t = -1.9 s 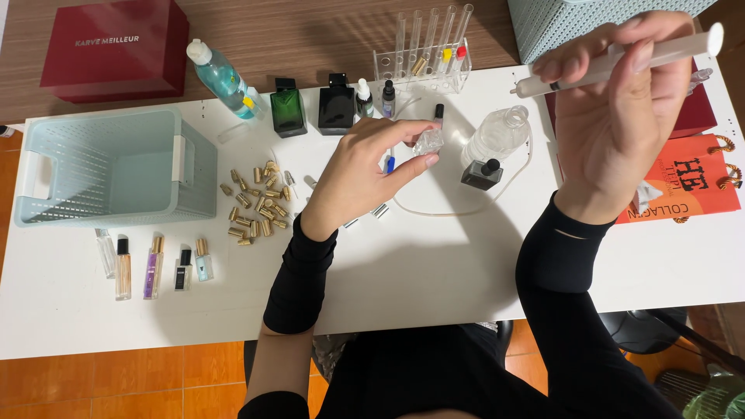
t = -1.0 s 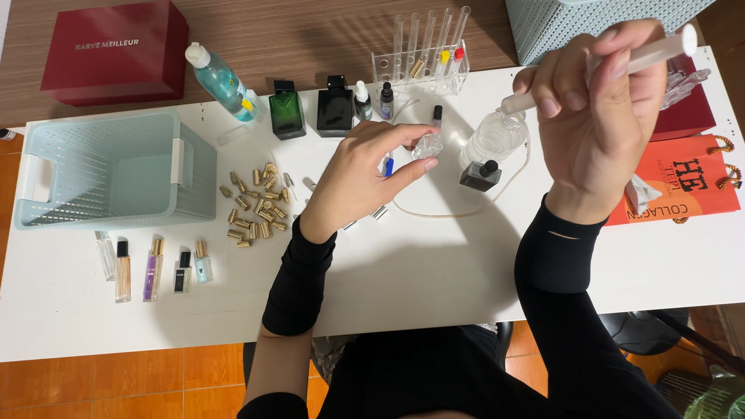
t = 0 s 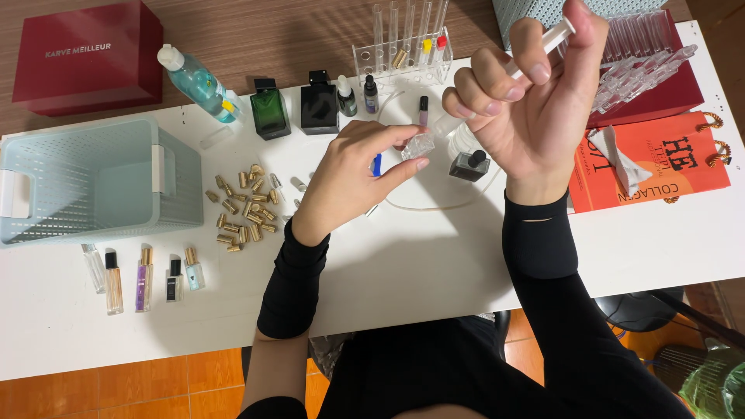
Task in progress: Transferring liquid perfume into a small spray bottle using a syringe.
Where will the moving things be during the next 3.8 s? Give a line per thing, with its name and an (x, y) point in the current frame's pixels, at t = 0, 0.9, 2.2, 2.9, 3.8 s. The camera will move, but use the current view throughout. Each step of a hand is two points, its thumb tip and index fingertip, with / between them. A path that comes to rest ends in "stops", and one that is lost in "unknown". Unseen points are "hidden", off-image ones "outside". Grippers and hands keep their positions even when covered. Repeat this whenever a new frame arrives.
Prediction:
clear plastic syringe: (508, 76) (471, 97) (451, 107) (431, 106) (424, 102)
left hand: (424, 164)/(421, 131) (425, 166)/(421, 133) (423, 165)/(413, 135) (421, 165)/(409, 134) (418, 165)/(406, 134)
right hand: (585, 12)/(541, 84) (521, 45)/(516, 69) (515, 56)/(490, 66) (454, 104)/(450, 63) (450, 103)/(448, 47)

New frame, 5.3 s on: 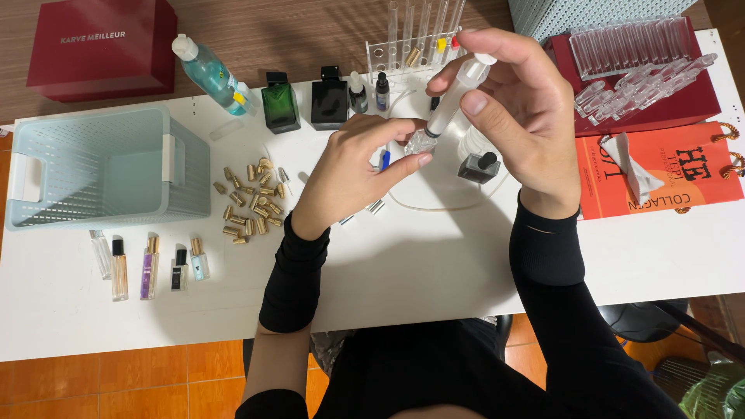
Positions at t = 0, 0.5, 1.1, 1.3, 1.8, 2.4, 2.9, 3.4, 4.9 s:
clear plastic syringe: (455, 97) (459, 94) (405, 149) (405, 172) (403, 177) (400, 184) stops
small clear glass perfume bottle: (419, 142) (418, 142) (351, 101) (347, 98) (348, 112) (353, 105) (358, 106) (357, 105) (405, 132)
silver spray pump head: hidden hidden hidden hidden hidden hidden hidden (390, 224) (426, 99)
left hand: (426, 162)/(418, 127) (426, 161)/(417, 128) (364, 123)/(347, 85) (358, 116)/(338, 84) (359, 117)/(335, 110) (365, 125)/(346, 92) (367, 125)/(352, 85) (369, 127)/(353, 87) (412, 155)/(403, 116)
right hand: (464, 98)/(466, 39) (467, 92)/(471, 34) (417, 148)/(407, 117) (414, 175)/(402, 151) (409, 180)/(401, 167) (377, 180)/(383, 183) (366, 178)/(369, 164) (392, 239)/(392, 232) (432, 104)/(434, 84)

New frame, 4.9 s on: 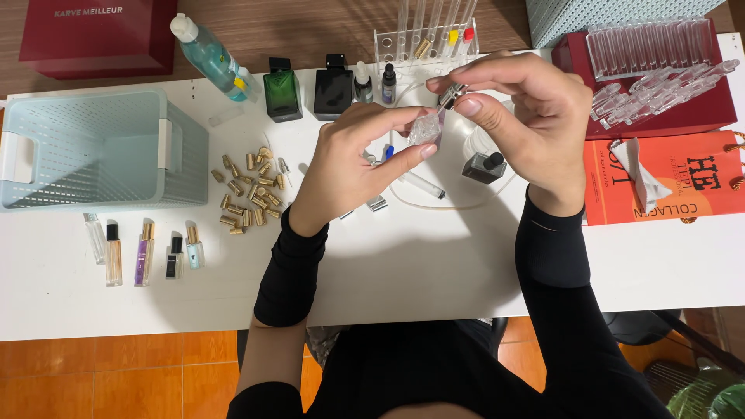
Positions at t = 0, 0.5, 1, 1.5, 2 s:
silver spray pump head: (452, 95) (436, 107) (437, 111) (438, 112) (434, 104)
right hand: (458, 100)/(462, 80) (428, 124)/(433, 91) (433, 127)/(446, 33) (430, 136)/(453, 37) (433, 118)/(422, 73)

